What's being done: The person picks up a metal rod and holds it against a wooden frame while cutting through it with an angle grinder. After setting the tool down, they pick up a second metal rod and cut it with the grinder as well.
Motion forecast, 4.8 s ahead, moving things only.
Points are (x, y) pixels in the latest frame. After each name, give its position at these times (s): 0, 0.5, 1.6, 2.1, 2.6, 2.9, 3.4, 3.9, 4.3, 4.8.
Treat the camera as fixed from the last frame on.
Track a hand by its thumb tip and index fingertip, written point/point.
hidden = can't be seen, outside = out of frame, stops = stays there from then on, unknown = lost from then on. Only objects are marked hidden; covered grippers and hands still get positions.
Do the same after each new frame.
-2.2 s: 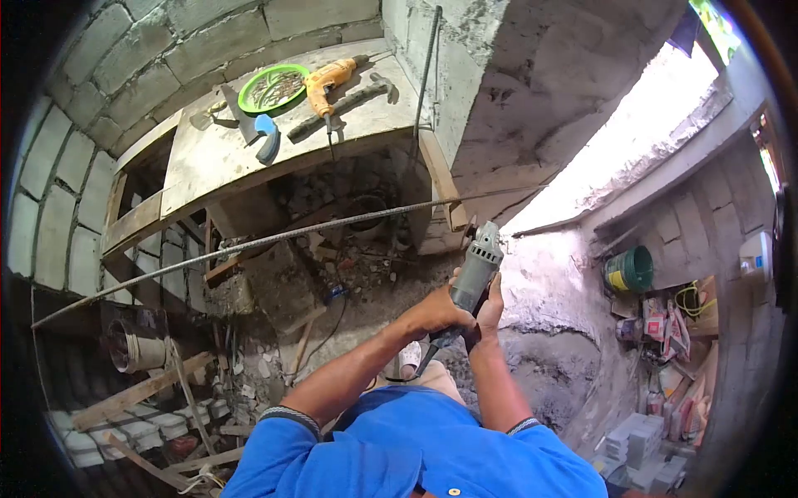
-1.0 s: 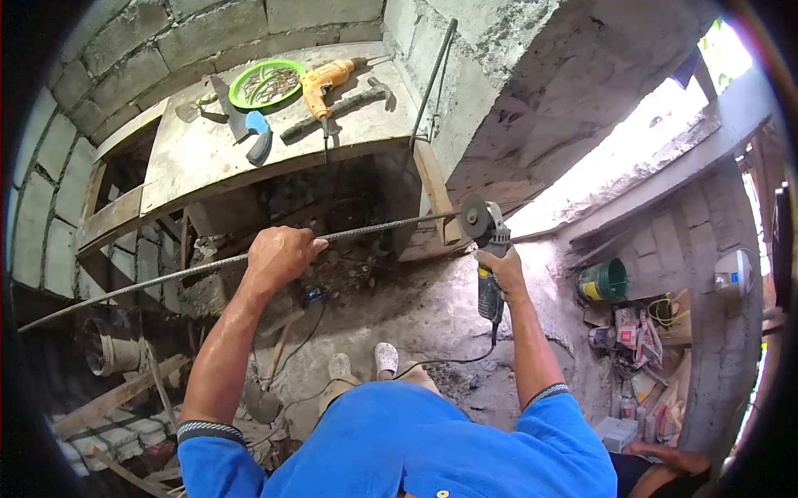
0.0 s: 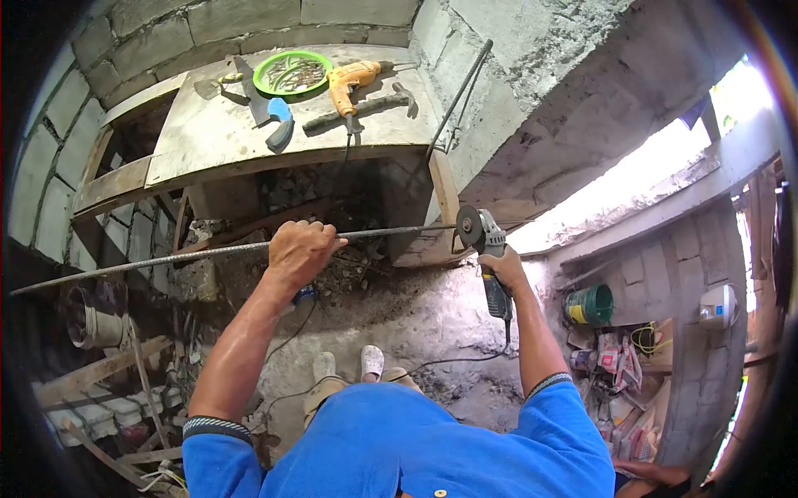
ribbed steel rod: (247, 247) (236, 248) (233, 255) (237, 255) (219, 258) (197, 260) (234, 259) (263, 258) (245, 264) (231, 264)
left hand: (344, 244)/(322, 242) (341, 245)/(321, 245) (339, 249)/(318, 250) (338, 247)/(316, 251) (337, 251)/(318, 253) (336, 251)/(319, 251) (336, 252)/(315, 254) (329, 253)/(312, 252) stops

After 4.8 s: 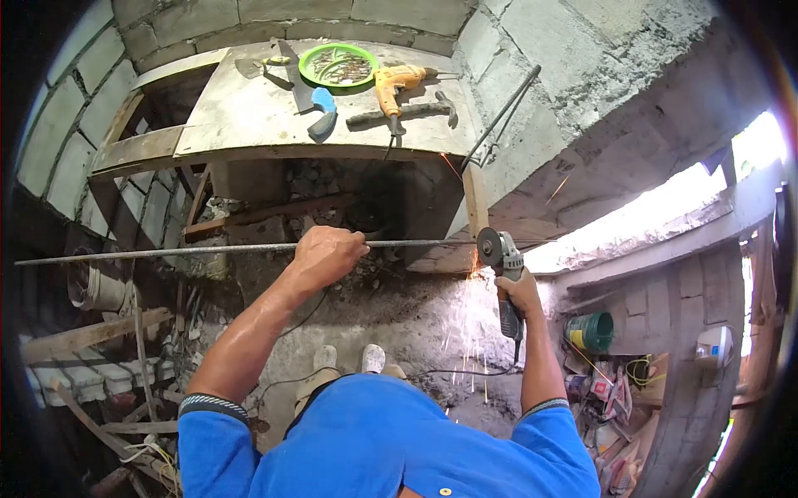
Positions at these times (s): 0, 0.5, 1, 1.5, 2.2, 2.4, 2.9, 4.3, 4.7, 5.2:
ribbed steel rod: (268, 247) (196, 248) (187, 250) (186, 250) (186, 251) (186, 252) (228, 252) (242, 251) stops
right hand: (498, 280)/(507, 272) (496, 281)/(504, 284) (491, 277)/(499, 281) (489, 278)/(496, 281) (488, 280)/(495, 282) (486, 278)/(493, 280) (494, 280)/(501, 281) stops

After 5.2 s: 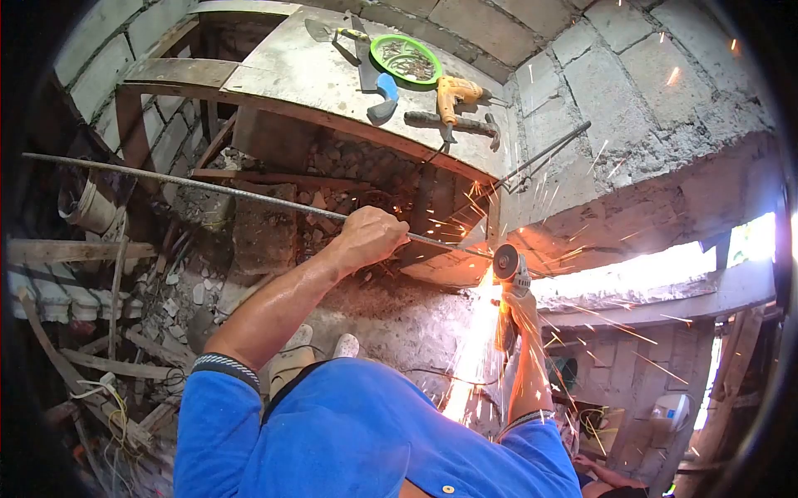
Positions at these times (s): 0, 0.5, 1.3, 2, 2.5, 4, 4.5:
grey angle grinder: (512, 290) (513, 289) (513, 288) (506, 313) (491, 326) (281, 106) (286, 57)
ribbed steel rod: (293, 205) (292, 206) (296, 208) (296, 207) (231, 194) stops
left hand: (404, 240)/(393, 239) (401, 239)/(393, 238) (400, 241)/(390, 239) (403, 241)/(391, 236) (441, 287)/(439, 261) (293, 140)/(275, 130) (292, 77)/(274, 74)
right hand: (504, 293)/(508, 295) (504, 292)/(508, 293) (504, 292)/(508, 293) (511, 306)/(505, 302) (508, 319)/(494, 311) (397, 327)/(392, 336) (403, 355)/(404, 364)

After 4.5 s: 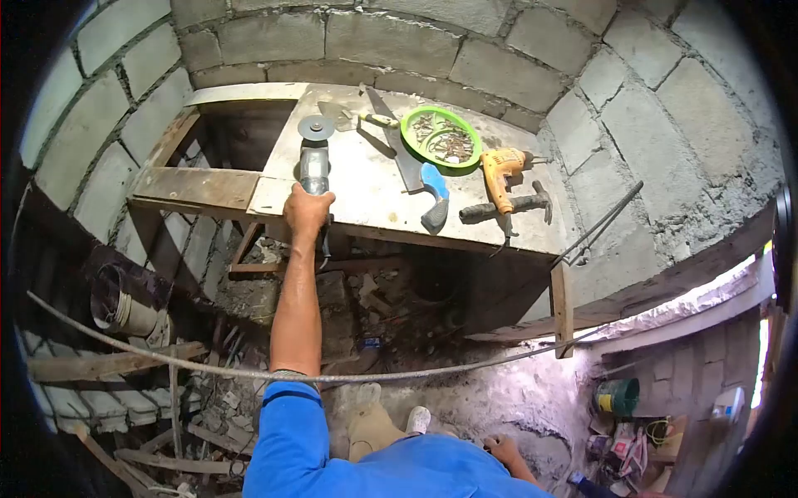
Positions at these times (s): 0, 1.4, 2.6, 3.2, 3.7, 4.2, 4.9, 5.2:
ribbed steel rod: (312, 377) (312, 377) (429, 355) (424, 379) (392, 369) (414, 368) (379, 390) (461, 397)
long ribbed steel rod: hidden hidden hidden hidden hidden (600, 348) (583, 342) (583, 342)
left hand: (330, 196)/(306, 192) (240, 319)/(260, 298) (240, 327)/(244, 326) (306, 379)/(311, 381) (214, 345)/(231, 345) (213, 281)/(234, 282) (227, 410)/(269, 383) (428, 397)/(450, 372)
right hand: (485, 439)/(487, 445) (552, 365)/(555, 359) (583, 328)/(585, 329) (586, 326)/(590, 331) (585, 331)/(588, 334) (571, 362)/(570, 363) (527, 374)/(527, 377) (483, 400)/(492, 369)

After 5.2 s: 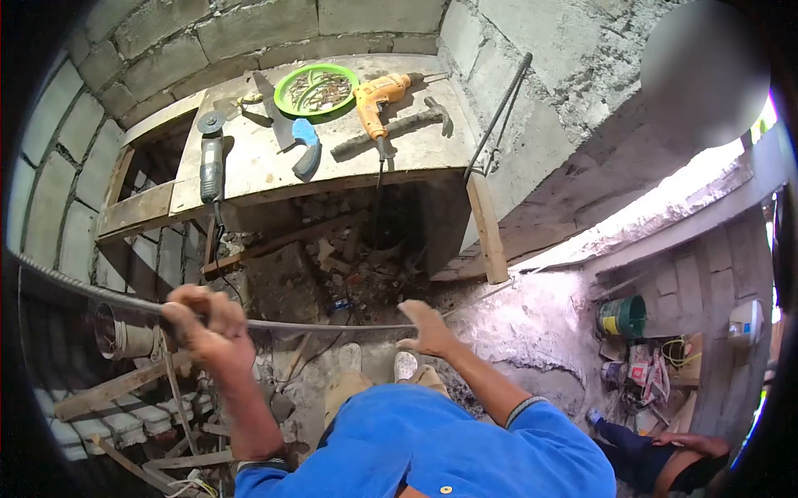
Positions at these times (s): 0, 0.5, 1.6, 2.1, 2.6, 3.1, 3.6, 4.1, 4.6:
ribbed steel rod: (237, 322) (415, 189) (201, 305) (307, 230) (427, 166) (460, 164) (473, 155) stops
left hand: (168, 310)/(201, 294) (420, 240)/(422, 244) (142, 275)/(162, 273) (328, 234)/(338, 240) (432, 194)/(434, 200) (454, 201)/(442, 187) (355, 330)/(347, 323) (287, 369)/(284, 368) (284, 357)/(279, 354)
right hand: (400, 342)/(404, 306) (401, 315)/(406, 310) (492, 313)/(489, 313) (465, 330)/(467, 322) (504, 381)/(506, 380) (506, 393)/(505, 394) (495, 375)/(495, 376) (459, 360)/(461, 364) (454, 338)/(457, 339)

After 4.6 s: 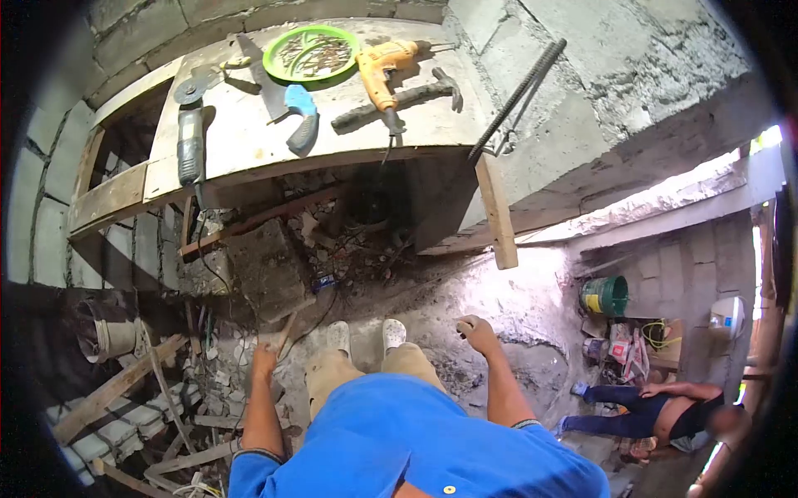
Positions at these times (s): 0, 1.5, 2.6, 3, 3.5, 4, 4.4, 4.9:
ribbed steel rod: (489, 132) (489, 132) (489, 132) (489, 132) (489, 132) (498, 123) (493, 127) (357, 124)
long ribbed steel rod: hidden (468, 295) (477, 335) (418, 291) (333, 318) (339, 303) (281, 310) (281, 310)
left hand: (277, 347)/(271, 343) (423, 321)/(422, 323) (334, 452)/(323, 435) (50, 343)/(49, 345) (145, 369)/(125, 345) (114, 364)/(97, 366) (117, 379)/(77, 364) (337, 280)/(310, 255)
right hand: (459, 323)/(461, 323) (403, 385)/(409, 377) (528, 294)/(520, 302) (407, 276)/(370, 285) (421, 334)/(410, 336) (489, 127)/(500, 136) (492, 118)/(497, 126) (352, 146)/(347, 145)

